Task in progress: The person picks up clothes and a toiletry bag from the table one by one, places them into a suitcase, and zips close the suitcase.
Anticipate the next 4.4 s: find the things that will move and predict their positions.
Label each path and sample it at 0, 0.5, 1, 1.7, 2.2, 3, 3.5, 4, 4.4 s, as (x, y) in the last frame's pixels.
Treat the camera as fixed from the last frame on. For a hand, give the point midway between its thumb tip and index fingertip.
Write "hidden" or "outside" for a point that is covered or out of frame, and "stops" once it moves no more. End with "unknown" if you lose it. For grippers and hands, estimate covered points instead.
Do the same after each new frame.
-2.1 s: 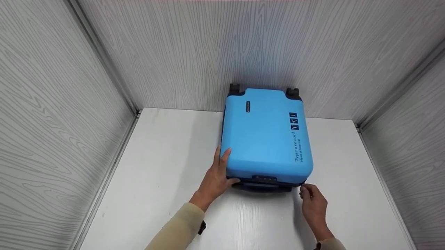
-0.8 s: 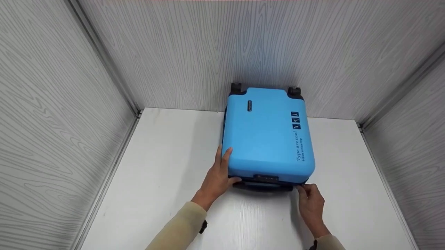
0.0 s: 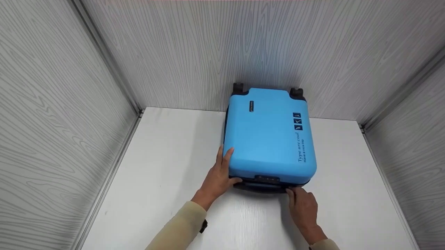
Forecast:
left hand: (234, 161) (234, 156) (232, 155) (232, 155) (232, 154) (232, 154) (230, 143) (234, 140) unknown
right hand: (287, 187) (279, 187) (271, 188) (248, 185) (240, 185) (238, 186) (270, 168) (308, 146) unknown

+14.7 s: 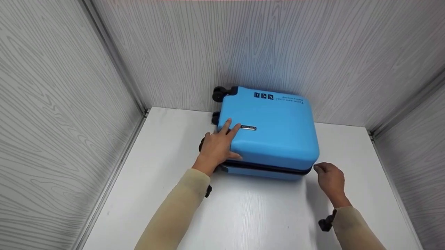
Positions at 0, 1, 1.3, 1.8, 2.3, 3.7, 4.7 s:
right hand: (312, 163) (311, 162) (311, 164) (311, 167) (309, 170) (305, 172) (298, 175)

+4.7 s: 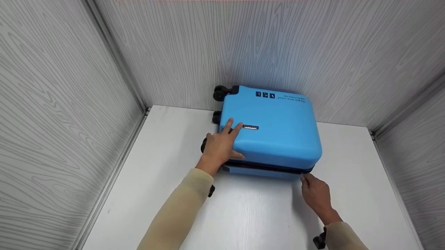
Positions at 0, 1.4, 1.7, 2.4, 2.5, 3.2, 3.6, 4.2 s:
right hand: (299, 175) (291, 174) (291, 173) (284, 172) (285, 173) (283, 174) (275, 172) (275, 172)

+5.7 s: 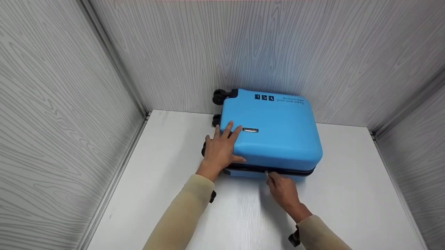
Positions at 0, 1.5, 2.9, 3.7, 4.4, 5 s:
blue hard-shell suitcase: (269, 135) (269, 134) (268, 134) (265, 140) (264, 142) hidden
right hand: (264, 174) (241, 172) (283, 151) (301, 138) (297, 139) unknown

